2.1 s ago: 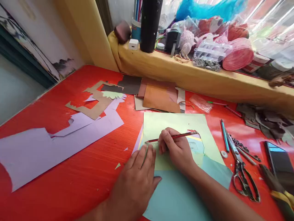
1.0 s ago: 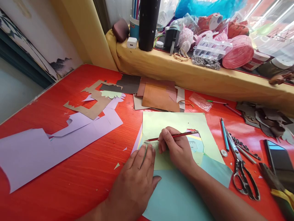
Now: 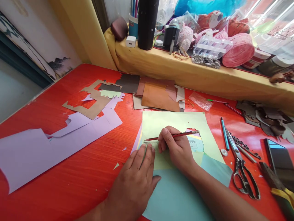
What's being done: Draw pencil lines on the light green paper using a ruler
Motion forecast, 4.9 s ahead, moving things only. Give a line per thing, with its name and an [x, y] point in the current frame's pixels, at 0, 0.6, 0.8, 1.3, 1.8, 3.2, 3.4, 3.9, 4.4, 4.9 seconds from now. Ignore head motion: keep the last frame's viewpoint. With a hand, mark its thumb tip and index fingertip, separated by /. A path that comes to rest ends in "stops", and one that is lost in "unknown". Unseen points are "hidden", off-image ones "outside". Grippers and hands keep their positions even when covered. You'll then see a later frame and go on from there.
red pencil: [172, 136] [170, 137] [170, 137] [169, 138] [182, 137] [200, 137] stops
clear plastic ruler: [156, 145] [156, 146] [155, 146] [156, 146] [163, 145] [171, 145] stops
left hand: [161, 173]/[154, 150] [161, 172]/[154, 151] [161, 171]/[154, 151] [161, 171]/[154, 151] [162, 171]/[154, 149] [161, 170]/[155, 149] [161, 170]/[154, 149] [158, 169]/[155, 149] stops
right hand: [161, 127]/[160, 142] [160, 128]/[159, 143] [159, 128]/[158, 143] [156, 130]/[157, 144] [169, 128]/[168, 143] [189, 127]/[186, 145] [189, 127]/[187, 145] [191, 128]/[186, 144] [193, 128]/[186, 142] [193, 129]/[187, 144]

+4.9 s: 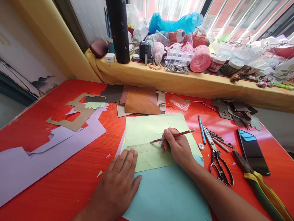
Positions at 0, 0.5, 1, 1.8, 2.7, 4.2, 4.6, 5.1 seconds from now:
red pencil: [172, 136] [172, 137] [172, 136] [172, 137] [179, 135] stops
clear plastic ruler: [150, 147] [150, 147] [150, 146] [150, 147] [147, 155] [157, 181] [162, 197] [156, 190]
left hand: [137, 170]/[138, 153] [138, 170]/[138, 152] [138, 171]/[137, 152] [139, 171]/[138, 152] [138, 174]/[141, 163] [131, 170]/[142, 168] [136, 182]/[147, 179] [138, 176]/[144, 172]
right hand: [164, 128]/[164, 143] [163, 128]/[163, 143] [164, 128]/[163, 143] [163, 128]/[162, 143] [173, 126]/[167, 138] stops

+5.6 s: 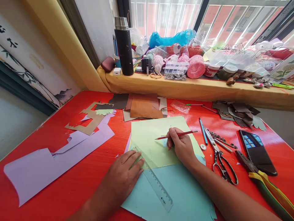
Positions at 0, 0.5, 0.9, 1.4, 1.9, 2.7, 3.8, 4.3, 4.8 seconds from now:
red pencil: [176, 135] [176, 135] [175, 135] [176, 135] [177, 136] [173, 133] [173, 134] [173, 135] [171, 136]
clear plastic ruler: [152, 176] [144, 181] [144, 182] [143, 182] [148, 174] [150, 169] [149, 166] stops
left hand: [140, 167]/[145, 161] [141, 166]/[144, 159] [141, 163]/[143, 153] [143, 159]/[144, 144] [147, 163]/[148, 147] stops
right hand: [169, 127]/[167, 139] [168, 127]/[166, 140] [168, 127]/[166, 140] [170, 127]/[167, 140] [169, 127]/[167, 140] [167, 127]/[164, 139] [165, 129]/[162, 141] [164, 129]/[162, 141] [161, 132]/[158, 142]

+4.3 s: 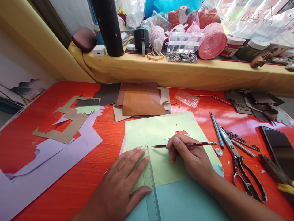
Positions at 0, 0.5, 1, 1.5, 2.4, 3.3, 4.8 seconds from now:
red pencil: [184, 145] [181, 147] stops
right hand: [172, 137]/[167, 152] [167, 141]/[163, 154] stops

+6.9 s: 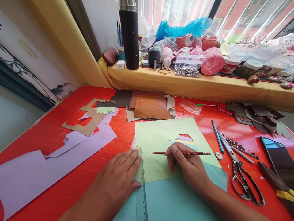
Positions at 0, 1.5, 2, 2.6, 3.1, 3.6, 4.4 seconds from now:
red pencil: [181, 153] [179, 153] [178, 154] [178, 154] [177, 154] [176, 154] [171, 155]
left hand: [139, 175]/[142, 158] [138, 176]/[142, 158] [141, 177]/[142, 159] [138, 177]/[142, 159] [138, 176]/[142, 158] [140, 178]/[142, 159] [143, 180]/[142, 158]
right hand: [170, 146]/[165, 159] [167, 146]/[164, 160] [169, 147]/[163, 160] [167, 147]/[162, 161] [166, 147]/[161, 158] [165, 149]/[162, 158] [162, 152]/[158, 156]

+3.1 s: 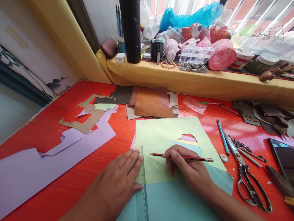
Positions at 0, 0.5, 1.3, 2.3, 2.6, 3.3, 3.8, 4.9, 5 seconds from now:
red pencil: [181, 157] [179, 156] [174, 158] [171, 158] stops
left hand: [138, 176]/[142, 158] [140, 179]/[142, 158] [143, 180]/[142, 158] stops
right hand: [169, 149]/[163, 160] [167, 151]/[164, 160] [164, 154]/[160, 157] [164, 154]/[157, 158] stops

